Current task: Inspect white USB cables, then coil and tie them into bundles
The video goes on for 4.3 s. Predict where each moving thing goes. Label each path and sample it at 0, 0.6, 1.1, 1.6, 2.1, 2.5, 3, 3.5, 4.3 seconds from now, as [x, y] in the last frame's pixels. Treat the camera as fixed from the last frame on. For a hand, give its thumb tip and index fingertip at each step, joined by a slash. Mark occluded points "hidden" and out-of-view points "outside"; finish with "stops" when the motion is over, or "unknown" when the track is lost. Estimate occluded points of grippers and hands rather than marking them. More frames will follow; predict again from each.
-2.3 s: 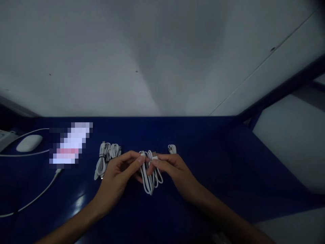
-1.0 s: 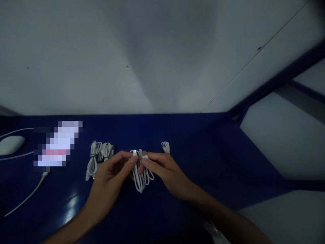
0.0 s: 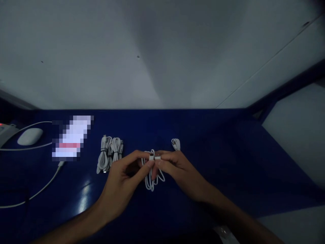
left hand: [153, 163]/[155, 159] [152, 157]/[153, 155] [152, 158]/[153, 156] [152, 158]/[153, 157] [152, 158]/[151, 161] [153, 159]/[152, 166] [153, 158]/[151, 169] stops

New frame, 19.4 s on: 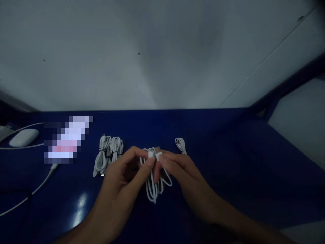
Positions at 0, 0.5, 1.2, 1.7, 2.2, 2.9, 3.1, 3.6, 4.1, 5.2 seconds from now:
left hand: [157, 160]/[156, 169] [159, 160]/[158, 168] [159, 163]/[162, 162] [161, 161]/[163, 163] [159, 160]/[160, 161] stops
right hand: [159, 154]/[161, 188] [159, 154]/[162, 187] [159, 161]/[162, 193] [159, 163]/[165, 196] [158, 160]/[160, 191] [160, 159]/[163, 190] [159, 159]/[163, 189] [158, 158]/[161, 188] [159, 157]/[162, 188] [159, 157]/[165, 188]

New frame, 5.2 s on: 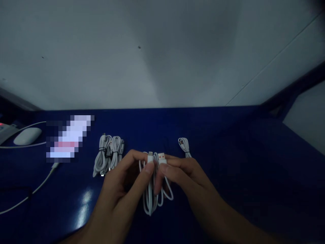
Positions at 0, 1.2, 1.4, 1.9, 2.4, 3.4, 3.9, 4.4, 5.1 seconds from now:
white USB cable: [154, 183] [153, 177] [152, 176] [149, 178] [153, 179] [152, 178] [152, 179] [151, 178] [152, 172]
left hand: [156, 164]/[158, 166] [147, 156]/[150, 159] [146, 156]/[149, 157] [141, 156]/[146, 161] [144, 161]/[153, 166] [143, 159]/[154, 165] [142, 159]/[152, 166] [138, 157]/[141, 161] [145, 157]/[139, 164]
right hand: [158, 162]/[164, 200] [160, 156]/[151, 175] [162, 153]/[153, 176] [161, 154]/[149, 171] [155, 158]/[161, 181] [155, 160]/[162, 182] [155, 159]/[158, 181] [158, 156]/[162, 182] [171, 145]/[167, 165]

